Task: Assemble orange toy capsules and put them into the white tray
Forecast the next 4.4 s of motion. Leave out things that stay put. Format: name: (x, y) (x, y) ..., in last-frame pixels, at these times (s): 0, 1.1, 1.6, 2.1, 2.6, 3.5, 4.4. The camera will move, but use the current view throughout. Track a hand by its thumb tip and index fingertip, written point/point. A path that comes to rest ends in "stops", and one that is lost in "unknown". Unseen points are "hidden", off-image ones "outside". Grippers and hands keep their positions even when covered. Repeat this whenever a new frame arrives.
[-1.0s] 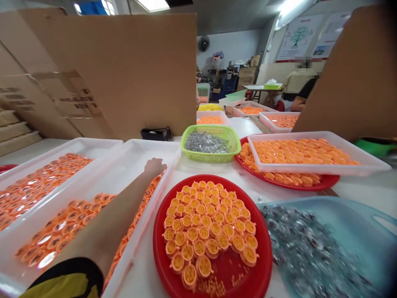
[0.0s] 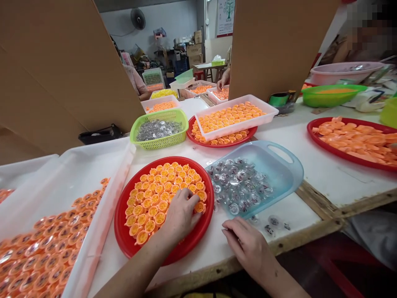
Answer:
orange toy capsule: (199, 207) (177, 223) (176, 224) (171, 224) (172, 225) (184, 217) (179, 222)
left hand: (198, 210)/(199, 205) (175, 227)/(179, 217) (176, 231)/(179, 220) (170, 227)/(172, 216) (176, 232)/(174, 221) (191, 226)/(191, 206) (188, 232)/(184, 216)
right hand: (228, 228)/(223, 231) (220, 227)/(217, 231) (222, 224)/(223, 233) (223, 222)/(218, 224) (228, 226)/(223, 224) (194, 213)/(189, 211) (186, 226)/(184, 222)

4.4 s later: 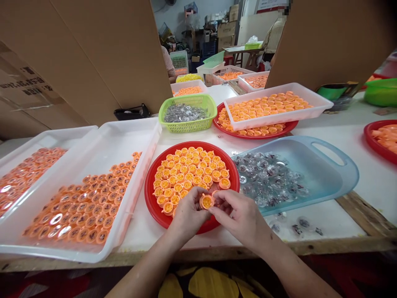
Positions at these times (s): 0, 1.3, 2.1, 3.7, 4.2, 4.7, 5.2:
left hand: (214, 212)/(210, 197) (212, 207)/(216, 197) (211, 211)/(214, 203) (151, 138)/(150, 137) (216, 199)/(221, 193) (214, 202)/(218, 197) (216, 197)/(216, 189)

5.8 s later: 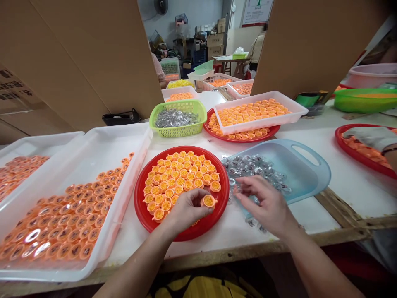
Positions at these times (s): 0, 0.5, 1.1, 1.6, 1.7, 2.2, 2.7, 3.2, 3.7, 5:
orange toy capsule: (208, 201) (207, 200) (206, 205) (201, 205) (202, 203) (202, 203) (200, 208) (155, 179) (145, 187) (173, 195)
clear printed capsule lid: (236, 189) (224, 195) (208, 203) (202, 203) (203, 201) (203, 201) (201, 207) hidden hidden (175, 194)
left hand: (213, 209)/(212, 201) (214, 208)/(208, 198) (211, 213)/(207, 202) (205, 213)/(203, 204) (205, 211)/(206, 202) (201, 202)/(207, 194) (201, 199)/(204, 200) (155, 177)/(157, 172) (141, 186)/(146, 180) (175, 190)/(180, 186)
right hand: (243, 191)/(239, 182) (259, 192)/(256, 184) (213, 203)/(204, 194) (213, 208)/(203, 198) (214, 207)/(205, 197) (213, 207)/(206, 200) (208, 208)/(198, 210) (191, 202)/(185, 206) (153, 232)/(164, 230) (180, 196)/(173, 197)

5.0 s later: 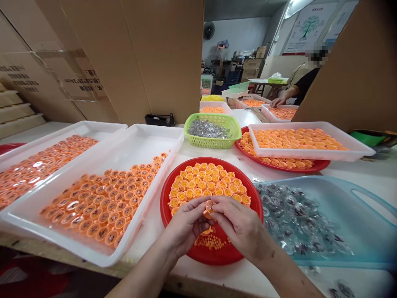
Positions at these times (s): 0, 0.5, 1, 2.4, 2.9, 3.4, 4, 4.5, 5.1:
orange toy capsule: (209, 209) (217, 221) (221, 229) (165, 158) hidden hidden hidden hidden hidden
orange toy capsule: hidden hidden hidden hidden hidden hidden (221, 212) (235, 227) (227, 220)
clear printed capsule lid: (210, 208) (217, 219) (222, 227) (165, 157) hidden hidden hidden hidden hidden
left hand: (209, 204)/(214, 200) (214, 214)/(219, 213) (221, 220)/(228, 226) (170, 163)/(166, 161) (150, 157)/(147, 158) (154, 153)/(153, 153) (220, 216)/(223, 209) (233, 234)/(236, 225) (228, 224)/(232, 216)
right hand: (217, 212)/(210, 211) (223, 224)/(211, 215) (228, 231)/(217, 227) (255, 231)/(254, 211) unknown

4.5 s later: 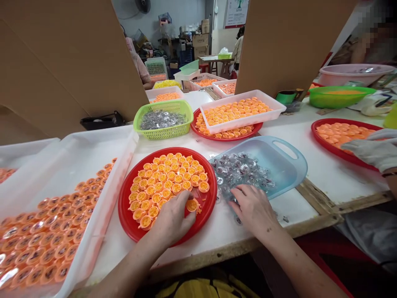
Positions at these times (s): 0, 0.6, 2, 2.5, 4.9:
orange toy capsule: (192, 204) (184, 201) (192, 206) (190, 208) (93, 153)
clear printed capsule lid: hidden hidden (193, 204) (191, 206) (92, 152)
left hand: (191, 211)/(193, 202) (185, 205)/(188, 196) (189, 206)/(194, 194) (184, 197)/(194, 199) (99, 149)/(98, 151)
right hand: (233, 199)/(232, 195) (232, 194)/(235, 198) (198, 200)/(194, 199) (194, 201)/(191, 199) unknown

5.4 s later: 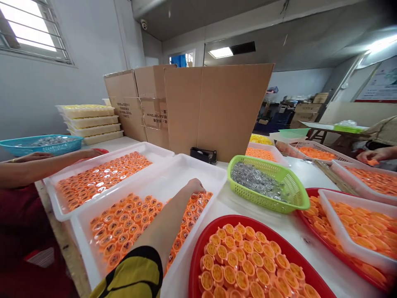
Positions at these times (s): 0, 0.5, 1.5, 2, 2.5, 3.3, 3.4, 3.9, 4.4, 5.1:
left hand: (207, 182)/(205, 182) (228, 202)/(226, 203) outside outside outside outside outside outside outside outside

